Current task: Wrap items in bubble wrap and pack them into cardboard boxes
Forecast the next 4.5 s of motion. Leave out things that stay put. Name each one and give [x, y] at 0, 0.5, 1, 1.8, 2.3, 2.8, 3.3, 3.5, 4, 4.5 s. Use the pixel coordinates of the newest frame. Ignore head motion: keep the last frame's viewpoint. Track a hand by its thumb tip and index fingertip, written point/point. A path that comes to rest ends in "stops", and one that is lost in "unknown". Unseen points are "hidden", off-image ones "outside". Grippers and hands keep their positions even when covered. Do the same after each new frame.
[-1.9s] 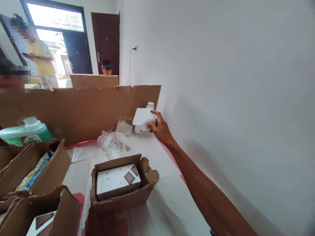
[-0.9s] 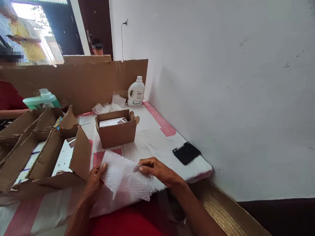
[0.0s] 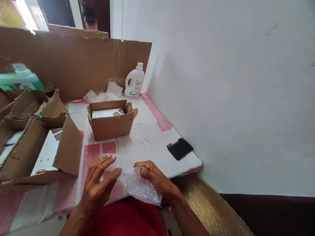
clear bubble wrap sheet: [132, 180] [116, 167] [124, 164] [123, 162] [119, 165] [117, 170] [120, 173] [120, 171] [118, 164] [119, 162]
left hand: [112, 173]/[121, 171] [114, 190]/[118, 190] [112, 158]/[113, 153] [101, 171]/[100, 156] [106, 170]/[98, 155] [90, 202]/[96, 181] [81, 195]/[91, 185] [85, 189]/[89, 183] [89, 174]/[86, 174] [90, 172]/[87, 168]
right hand: [137, 174]/[143, 180] [134, 143]/[140, 148] [132, 131]/[135, 126] [84, 184]/[92, 155] [132, 159]/[138, 144] [151, 186]/[145, 167] [155, 173]/[149, 169] [153, 168]/[151, 168] [150, 160]/[152, 167] [148, 157]/[151, 164]

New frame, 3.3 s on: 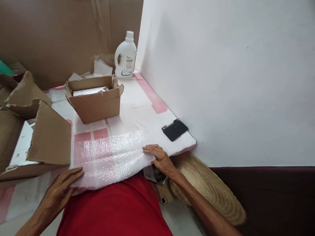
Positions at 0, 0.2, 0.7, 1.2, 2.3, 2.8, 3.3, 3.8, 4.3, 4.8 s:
clear bubble wrap sheet: [112, 159] [111, 158] [110, 151] [110, 150] [109, 149] [109, 150] [112, 148] [111, 148] [118, 144] [127, 140]
left hand: [74, 184]/[83, 173] [77, 178]/[81, 172] [80, 164]/[78, 164] [81, 161]/[78, 158] [110, 169]/[111, 156] [109, 169]/[111, 155] [102, 171]/[104, 157] [82, 169]/[76, 175] [94, 161]/[91, 164] [122, 148]/[119, 151]
right hand: [149, 156]/[142, 152] [147, 152]/[144, 151] [143, 144]/[146, 150] [142, 141]/[145, 148] [144, 138]/[145, 143] [134, 158]/[140, 141] [106, 172]/[105, 158] [107, 171]/[103, 161] [108, 170]/[105, 160] [112, 169]/[105, 165]

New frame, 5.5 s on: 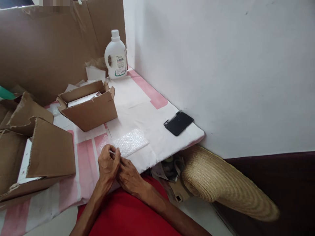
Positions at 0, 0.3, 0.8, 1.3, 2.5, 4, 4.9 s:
clear bubble wrap sheet: [125, 144] [125, 144] [124, 145] [124, 145] [132, 140] [128, 148] [87, 102]
left hand: [117, 149]/[115, 154] [122, 152]/[121, 153] [121, 156]/[124, 152] [109, 161]/[108, 156] [127, 156]/[132, 145] [120, 145]/[117, 145] [76, 109]/[78, 104]
right hand: [115, 173]/[108, 171] [115, 175]/[114, 176] [124, 171]/[116, 167] [123, 161]/[118, 155] [132, 153]/[133, 153] [132, 142]/[135, 139] [94, 103]/[97, 94]

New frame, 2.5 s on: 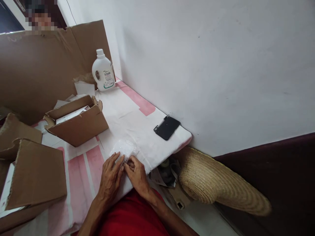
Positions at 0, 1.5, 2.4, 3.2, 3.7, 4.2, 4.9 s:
clear bubble wrap sheet: [124, 151] [128, 159] [96, 121] [132, 77] stops
open cardboard box with white package: [77, 121] [77, 121] [77, 121] [76, 121] [74, 122] [126, 94] [132, 83]
left hand: [120, 168]/[124, 156] [111, 158]/[109, 158] [65, 126]/[66, 121] [67, 134]/[61, 134] [68, 134]/[62, 133] [117, 95]/[112, 94] [133, 94]/[125, 90]
right hand: [125, 164]/[125, 164] [123, 153]/[126, 149] [83, 118]/[86, 109] [97, 110]/[96, 111] [94, 124]/[96, 115] [135, 107]/[141, 99] [134, 102]/[141, 95]

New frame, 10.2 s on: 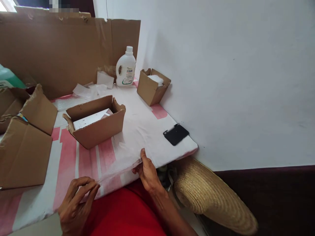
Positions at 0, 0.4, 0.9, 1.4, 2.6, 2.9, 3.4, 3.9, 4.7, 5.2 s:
clear bubble wrap sheet: [118, 170] [116, 175] [111, 182] [111, 175] [125, 158] [119, 158] [120, 162] [118, 173] [114, 162] [113, 159]
left hand: [95, 184]/[96, 184] [91, 184]/[92, 182] [86, 188]/[89, 185] [84, 164]/[85, 158] [117, 165]/[113, 149] [106, 164]/[105, 151] [113, 174]/[105, 154] [86, 195]/[102, 179] [94, 173]/[92, 171] [106, 176]/[111, 164]
right hand: [143, 149]/[136, 163] [139, 161]/[138, 187] [125, 175]/[121, 169] [121, 149]/[121, 155] [118, 133]/[118, 129] [90, 173]/[95, 149] [135, 160]/[139, 140] [150, 174]/[138, 163] [137, 152]/[139, 158] [137, 151]/[139, 157]

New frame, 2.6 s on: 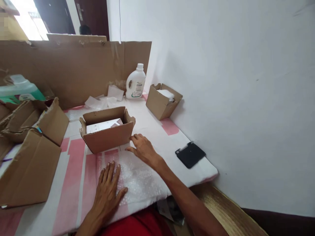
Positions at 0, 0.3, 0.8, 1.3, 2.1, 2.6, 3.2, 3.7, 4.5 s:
clear bubble wrap sheet: [132, 178] [126, 178] [127, 183] [125, 196] [121, 183] [120, 178] [122, 180] stops
left hand: [123, 186]/[120, 167] [111, 183]/[112, 169] [118, 198]/[112, 173] [88, 220]/[106, 204] [98, 194]/[96, 191] [111, 199]/[118, 185] [121, 204]/[127, 190] [98, 183]/[98, 172] [104, 184]/[96, 187]
right hand: [126, 149]/[127, 145] [95, 194]/[101, 166] [143, 182]/[148, 158] [161, 203]/[147, 186] [146, 173]/[148, 181] [146, 171]/[148, 178] [151, 171]/[149, 172] [134, 188]/[131, 178] [134, 190]/[133, 178]

